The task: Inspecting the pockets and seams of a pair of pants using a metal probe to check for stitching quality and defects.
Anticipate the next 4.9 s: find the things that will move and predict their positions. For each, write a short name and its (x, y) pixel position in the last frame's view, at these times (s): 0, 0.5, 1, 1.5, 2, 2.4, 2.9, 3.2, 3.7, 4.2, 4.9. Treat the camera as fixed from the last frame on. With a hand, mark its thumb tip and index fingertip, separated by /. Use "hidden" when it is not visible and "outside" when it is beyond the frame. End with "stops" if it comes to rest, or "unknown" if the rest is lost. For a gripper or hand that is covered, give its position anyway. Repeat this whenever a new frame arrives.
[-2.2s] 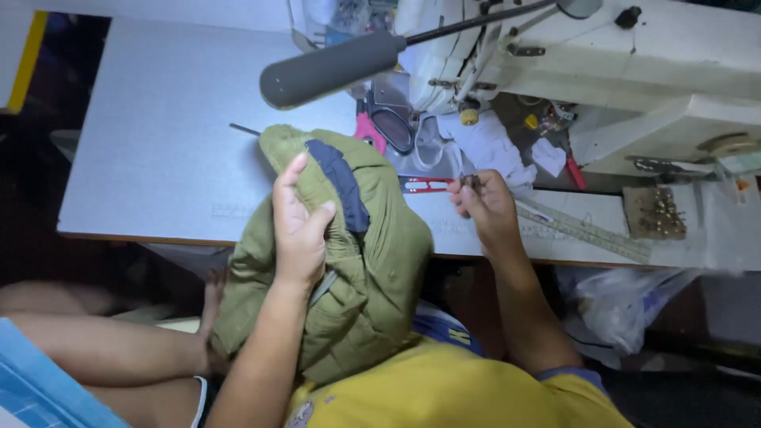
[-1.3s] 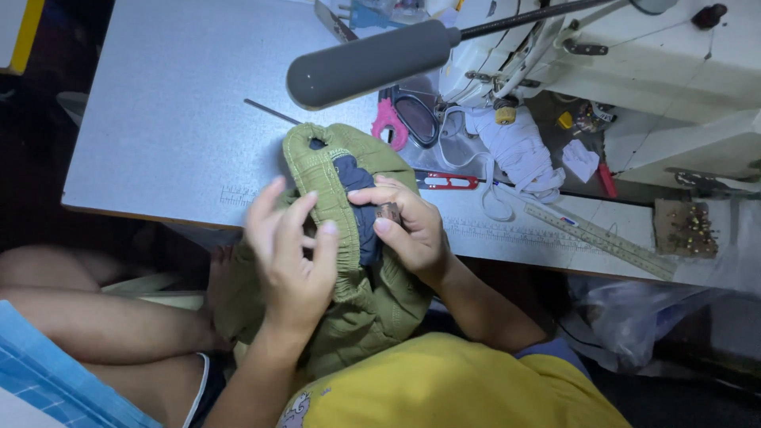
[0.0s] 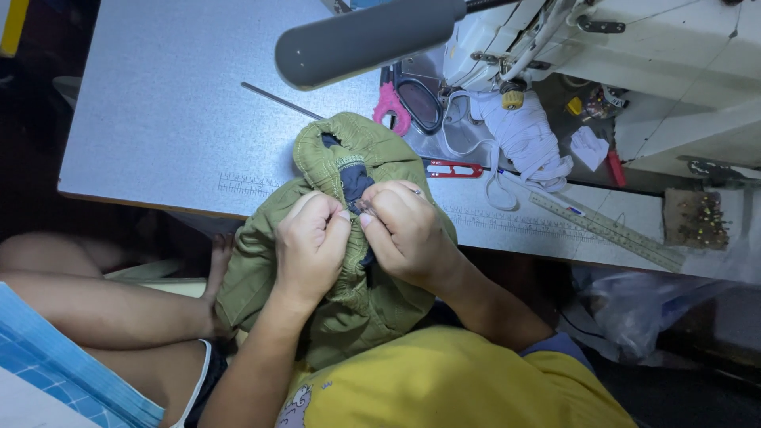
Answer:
small razor blade: (360, 207) (356, 207) (358, 206) (364, 206) (369, 206) (373, 186) (378, 182) (395, 197) (374, 203) (379, 210) (380, 212)
left hand: (341, 209)/(338, 222) (346, 210)/(343, 222) (348, 210)/(347, 222) (351, 209)/(348, 221) (344, 208)/(344, 220) (349, 198)/(336, 208) (341, 197)/(339, 207) (349, 203)/(347, 213) (357, 204)/(356, 209) (364, 215)/(364, 218) (367, 219)/(365, 215)
right hand: (365, 207)/(370, 222) (360, 209)/(368, 218) (362, 208)/(367, 218) (362, 212)/(374, 218) (362, 215)/(384, 224) (367, 194)/(391, 203) (377, 188)/(392, 202) (400, 199)/(406, 224) (379, 201)/(381, 218) (384, 210)/(392, 226) (384, 212)/(391, 228)

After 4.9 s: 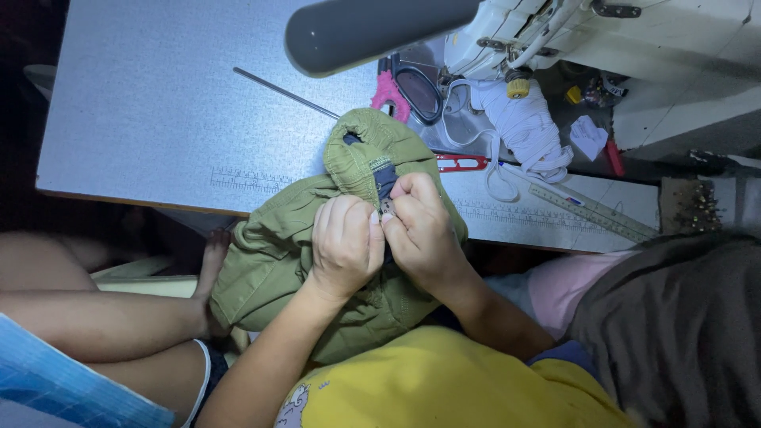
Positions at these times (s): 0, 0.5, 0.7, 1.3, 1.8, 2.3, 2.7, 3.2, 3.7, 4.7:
small razor blade: (386, 208) (381, 212) (390, 210) (423, 203) (392, 212) (385, 211) (394, 220) (406, 232) (402, 224) (394, 206)
left hand: (375, 215)/(372, 211) (370, 215)/(370, 213) (368, 217)/(370, 213) (375, 203)/(365, 205) (361, 209)/(360, 213) (368, 214)/(366, 221) (369, 213)/(367, 218) (374, 207)/(359, 215) (360, 207)/(357, 217) (358, 203)/(353, 210)
right hand: (391, 207)/(398, 223) (383, 210)/(396, 222) (383, 219)/(397, 230) (407, 202)/(398, 217) (389, 210)/(387, 217) (382, 210)/(386, 221) (379, 215)/(391, 226) (418, 221)/(406, 218) (413, 229)/(414, 232) (384, 199)/(390, 215)

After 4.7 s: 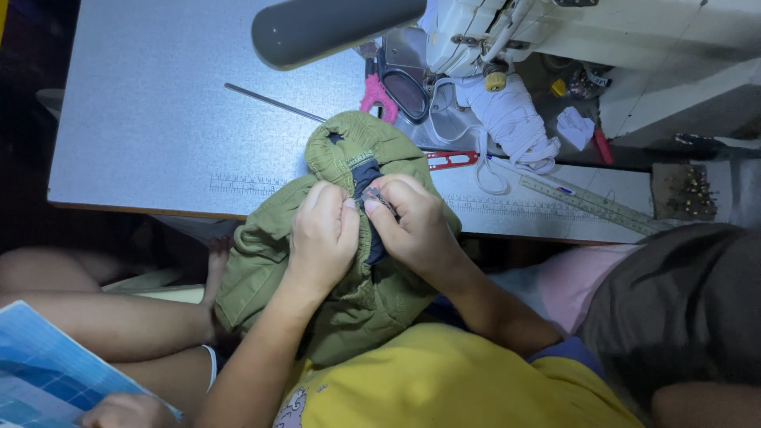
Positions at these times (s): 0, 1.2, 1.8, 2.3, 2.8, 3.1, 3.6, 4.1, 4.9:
olive green pants: (345, 240) (344, 239) (342, 240) (341, 239) (356, 240) (351, 241) (331, 246) (315, 245) (328, 239)
small razor blade: (373, 195) (371, 206) (359, 201) (350, 201) (512, 132) (576, 108) (560, 118) stops
left hand: (348, 200)/(344, 207) (344, 213)/(344, 216) (337, 202)/(332, 213) (333, 210)/(334, 220) (307, 202)/(302, 213) (336, 223)/(318, 212) (321, 203)/(306, 213) (279, 189)/(275, 200) (271, 196)/(275, 202)
right hand: (370, 192)/(377, 208) (373, 204)/(378, 214) (362, 202)/(366, 212) (351, 202)/(358, 212) (512, 126)/(507, 117) (587, 111)/(578, 90) (369, 196)/(340, 204) (315, 214)/(302, 202) (315, 196)/(297, 190)

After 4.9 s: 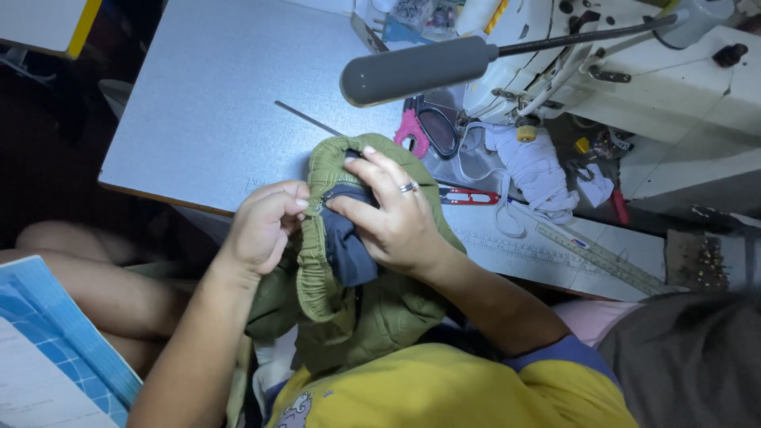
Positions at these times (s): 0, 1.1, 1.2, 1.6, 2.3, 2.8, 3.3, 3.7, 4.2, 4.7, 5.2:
olive green pants: (351, 254) (368, 261) stops
thin metal probe rod: (313, 120) (313, 120) (302, 115) (291, 90) (448, 256) (439, 271) (442, 210) (376, 176) (416, 167) (384, 193) (386, 192)
left hand: (303, 206)/(305, 213) (322, 220)/(326, 224) (321, 220)/(325, 224) (324, 220)/(316, 232) (332, 220)/(330, 233) (337, 222)/(332, 220) (360, 209)/(347, 216) (350, 207)/(347, 220) (334, 207)/(335, 223) (357, 238)/(341, 245) (352, 236)/(350, 249)
right hand: (349, 213)/(333, 204) (328, 114)/(331, 105) (310, 126)/(325, 109) (331, 110)/(306, 105) (432, 265)/(421, 251) (448, 289)/(427, 285) (417, 247)/(438, 240) (380, 224)/(390, 198) (404, 216)/(416, 203) (377, 244)/(379, 228) (389, 229)/(385, 220)

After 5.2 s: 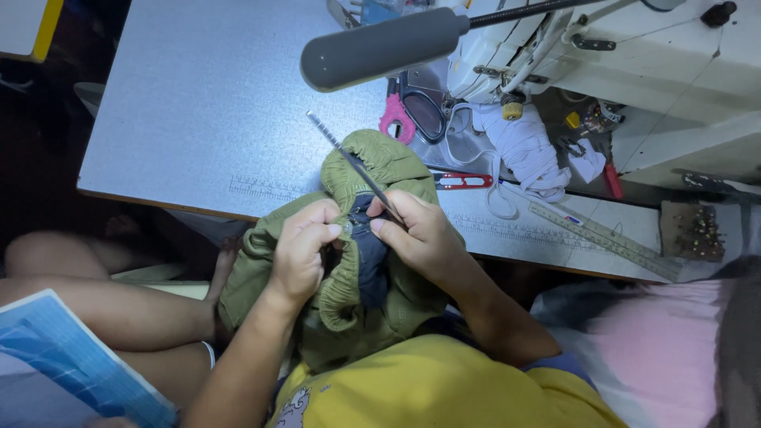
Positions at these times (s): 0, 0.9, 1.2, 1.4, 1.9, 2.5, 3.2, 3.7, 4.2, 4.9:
thin metal probe rod: (367, 178) (441, 234) (447, 243) (441, 233) (415, 227) (422, 212) (419, 239) (403, 216) (407, 217) (400, 207)
left hand: (337, 226)/(337, 239) (332, 213)/(321, 237) (332, 213)/(317, 234) (332, 213)/(317, 234) (308, 205)/(304, 222) (312, 207)/(306, 221) (303, 214)/(292, 236) (289, 213)/(288, 233) (288, 217)/(287, 238) (295, 214)/(295, 237)
right hand: (374, 216)/(369, 207) (480, 250)/(426, 218) (474, 252)/(425, 225) (472, 246)/(422, 216) (451, 242)/(409, 212) (449, 220)/(419, 201) (435, 245)/(390, 221) (423, 218)/(394, 209) (437, 224)/(399, 205) (411, 210)/(391, 201)

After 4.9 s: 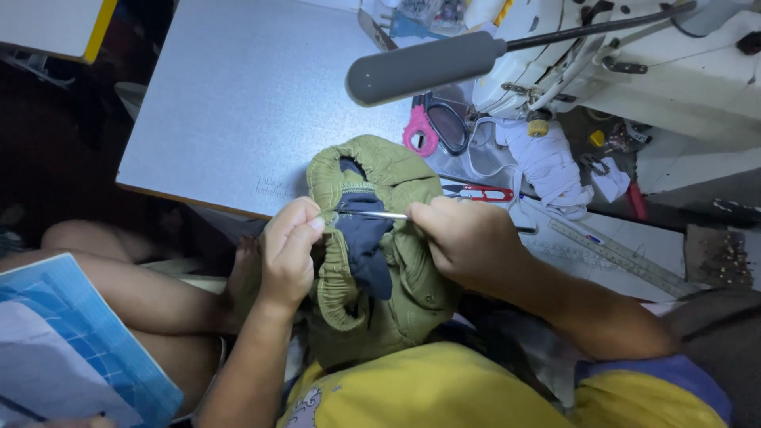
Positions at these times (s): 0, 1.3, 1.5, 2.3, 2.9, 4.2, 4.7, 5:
thin metal probe rod: (419, 218) (407, 217) (409, 225) (452, 240) (408, 227) (384, 195) (441, 241) (460, 238)
left hand: (317, 219)/(315, 241) (327, 221)/(323, 240) (340, 224)/(341, 243) (374, 228)/(376, 240) (363, 228)/(360, 245) (350, 224)/(345, 235) stops
right hand: (429, 221)/(410, 211) (414, 217)/(404, 222) (419, 222)/(418, 233) (440, 243)/(442, 245) (397, 233)/(398, 242) (390, 231)/(395, 234) (450, 244)/(439, 231) (497, 251)/(462, 229)

